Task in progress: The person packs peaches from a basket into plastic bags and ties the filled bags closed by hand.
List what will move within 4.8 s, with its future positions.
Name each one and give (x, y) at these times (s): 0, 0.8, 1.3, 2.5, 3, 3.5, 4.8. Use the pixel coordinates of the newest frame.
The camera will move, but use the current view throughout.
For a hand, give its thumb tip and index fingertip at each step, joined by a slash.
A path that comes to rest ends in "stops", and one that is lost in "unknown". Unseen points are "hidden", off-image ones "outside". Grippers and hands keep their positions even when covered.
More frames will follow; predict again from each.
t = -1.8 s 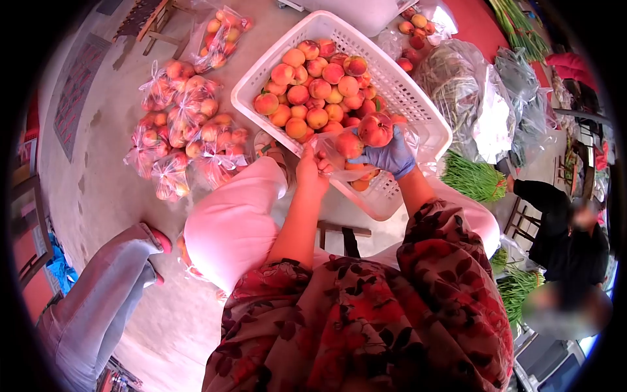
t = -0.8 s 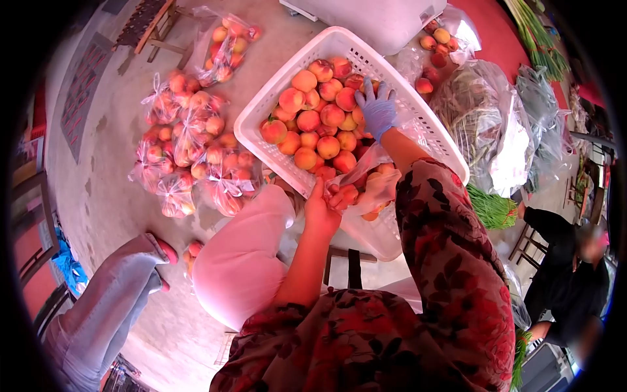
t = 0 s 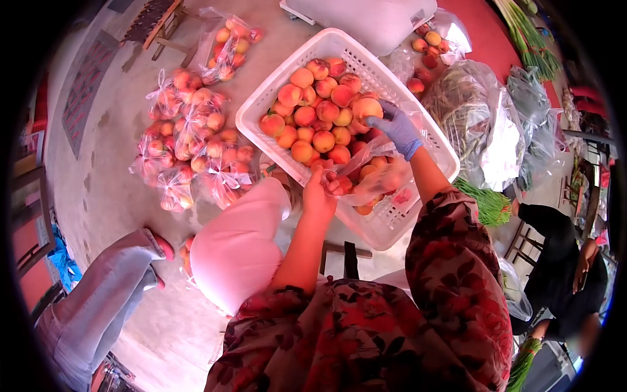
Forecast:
clear plastic bag of peaches: (370, 176) (374, 174) (348, 155) (335, 162) (343, 165) (375, 172) (345, 172)
yellow-orange peach: (366, 110) (371, 164) hidden hidden hidden hidden hidden
pair of orange peaches: (296, 86) (296, 86) (296, 86) (295, 87) (334, 105) (357, 168) hidden
orange-red peach: hidden hidden hidden hidden hidden (302, 103) (326, 122)
left hand: (318, 165)/(328, 162) (317, 171)/(325, 162) (310, 163)/(318, 153) (300, 169)/(311, 157) (301, 166)/(312, 155) (299, 171)/(315, 161) (306, 170)/(312, 162)
right hand: (370, 118)/(367, 106) (366, 173)/(371, 162) (327, 119)/(325, 95) (291, 107)/(296, 82) (335, 107)/(320, 100) (354, 190)/(360, 165) (360, 107)/(332, 103)

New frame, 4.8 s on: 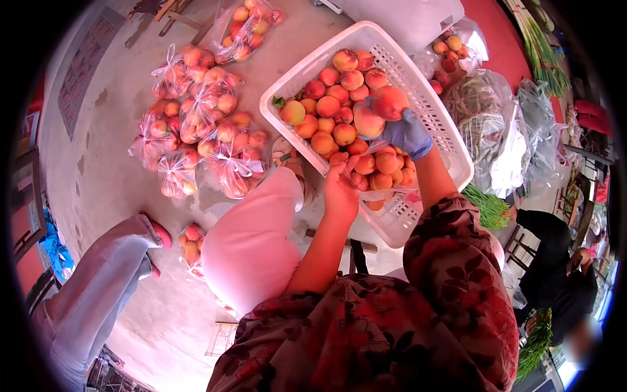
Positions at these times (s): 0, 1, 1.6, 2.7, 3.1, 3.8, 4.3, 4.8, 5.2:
clear plastic bag of peaches: (380, 171) (424, 178) (447, 153) (409, 173) (429, 200) (413, 142) (411, 135) (424, 155) (430, 136)
orange-red peach: (368, 120) (399, 180) (472, 90) (435, 89) stops
left hand: (341, 166)/(346, 158) (383, 180)/(390, 166) (416, 161)/(424, 147) (396, 178)/(398, 174) (388, 195)/(389, 197) (344, 96)/(345, 92) (364, 110)/(365, 102) (397, 101)/(396, 105) (402, 98)/(402, 97)
right hand: (406, 111)/(371, 100) (399, 194)/(392, 182) (477, 92)/(472, 86) (410, 137)/(414, 125) (496, 171)/(485, 167) (487, 142)/(473, 135) (479, 127)/(474, 120) (393, 189)/(398, 175) (387, 200)/(396, 179)

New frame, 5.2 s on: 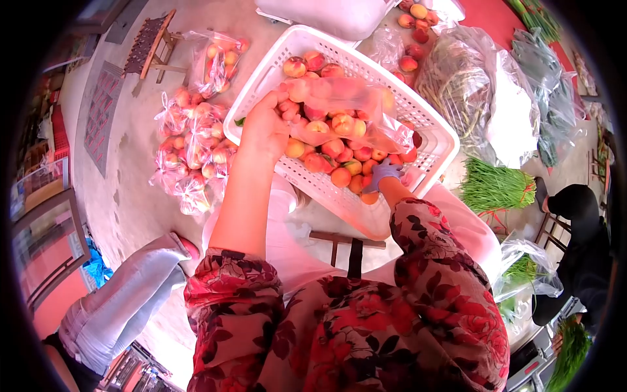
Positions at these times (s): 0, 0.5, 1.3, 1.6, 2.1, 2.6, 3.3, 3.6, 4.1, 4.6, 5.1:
clear plastic bag of peaches: (338, 113) (328, 121) (306, 126) (303, 123) (288, 131) (289, 130) (310, 123) (314, 121) (320, 143) (287, 127) (285, 115)
dark red peach: hidden (394, 162) (337, 124) (330, 121) (294, 133) (289, 133) (308, 124) hidden hidden hidden hidden
left hand: (286, 90)/(288, 89) (269, 119)/(279, 111) (268, 113)/(274, 113) (268, 111)/(272, 112) (280, 118)/(285, 116) (282, 119)/(285, 117) (251, 104)/(272, 112) (252, 104)/(264, 100) (237, 94)/(271, 105) (209, 101)/(223, 100) (222, 104)/(234, 103)
right hand: (368, 192)/(379, 168) (378, 200)/(383, 179) (339, 134)/(340, 107) (337, 133)/(337, 100) (302, 136)/(300, 104) (299, 128)/(295, 103) (304, 123)/(314, 106) (376, 123)/(391, 95) (436, 101)/(423, 120) (339, 61)/(334, 77) (321, 150)/(319, 139)

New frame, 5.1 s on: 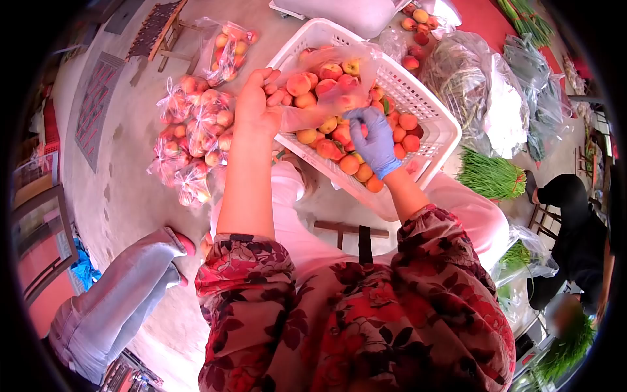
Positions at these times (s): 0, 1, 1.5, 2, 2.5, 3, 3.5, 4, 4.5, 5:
clear plastic bag of peaches: (325, 88) (314, 90) (323, 80) (369, 108) (417, 156) (413, 155) (404, 150) (391, 154) (388, 146) (390, 148)
left hand: (267, 70)/(276, 72) (272, 74)/(276, 79) (271, 76)/(277, 79) (313, 64)/(327, 67) (416, 130)/(413, 138) (400, 135)/(405, 132) (419, 149)/(417, 143) (367, 150)/(362, 150) (370, 141)/(370, 139) (372, 147)/(372, 141)
right hand: (353, 124)/(351, 114) (334, 79)/(344, 63) (384, 56)/(376, 59) (463, 82)/(448, 83) (451, 134)/(440, 127) (443, 143)/(429, 133) (402, 166)/(397, 168) (420, 150)/(419, 156) (418, 132)/(419, 133) (383, 148)/(384, 146)

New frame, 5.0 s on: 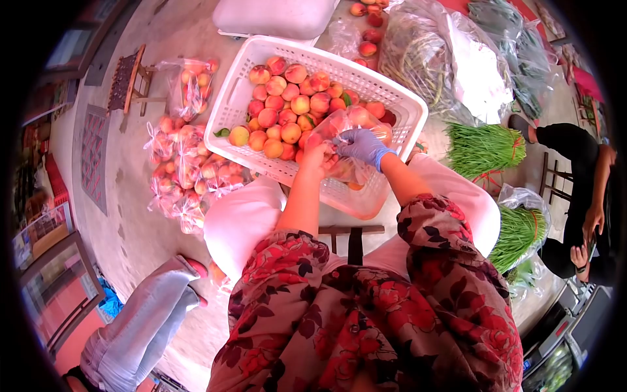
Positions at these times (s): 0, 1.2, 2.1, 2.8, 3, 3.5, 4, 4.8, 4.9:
clear plastic bag of peaches: (348, 145) (347, 149) (344, 148) (343, 146) (344, 146) (343, 145) (347, 142) (358, 149) (366, 154)
left hand: (330, 148)/(330, 142) (342, 147)/(344, 135) (348, 149)/(351, 139) (347, 145)/(337, 126) (351, 145)/(347, 129) (352, 145)/(349, 141) (328, 128)/(329, 128) (342, 147)/(347, 140) (343, 142)/(348, 138)
right hand: (337, 147)/(339, 145) (347, 136)/(343, 140) (340, 135)/(342, 140) (349, 123)/(345, 138) (342, 128)/(345, 138) (342, 125)/(346, 137) (363, 112)/(361, 125) (352, 150)/(352, 148) (353, 148)/(353, 145)

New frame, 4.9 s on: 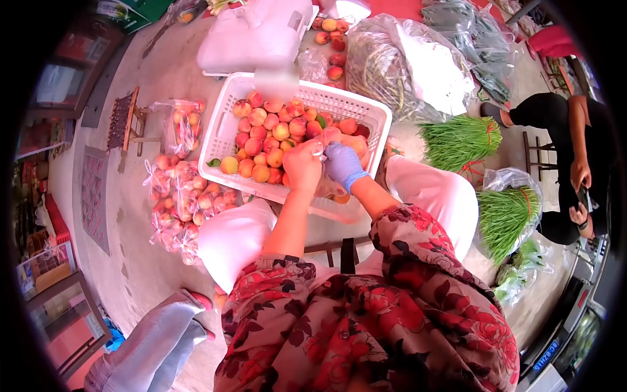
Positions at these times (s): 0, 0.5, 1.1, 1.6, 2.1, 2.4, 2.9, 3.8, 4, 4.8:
clear plastic bag of peaches: (335, 155) hidden (470, 295) (442, 258) (440, 258) (450, 262) (506, 292) hidden hidden hidden
right hand: (326, 155)/(326, 153) (565, 330)/(572, 329) (462, 291)/(462, 290) (438, 268)/(432, 269) (442, 267)/(436, 267) (458, 258)/(456, 257) (513, 228)/(509, 219) (330, 150)/(324, 150) (332, 116)/(331, 117) (408, 68)/(418, 72)

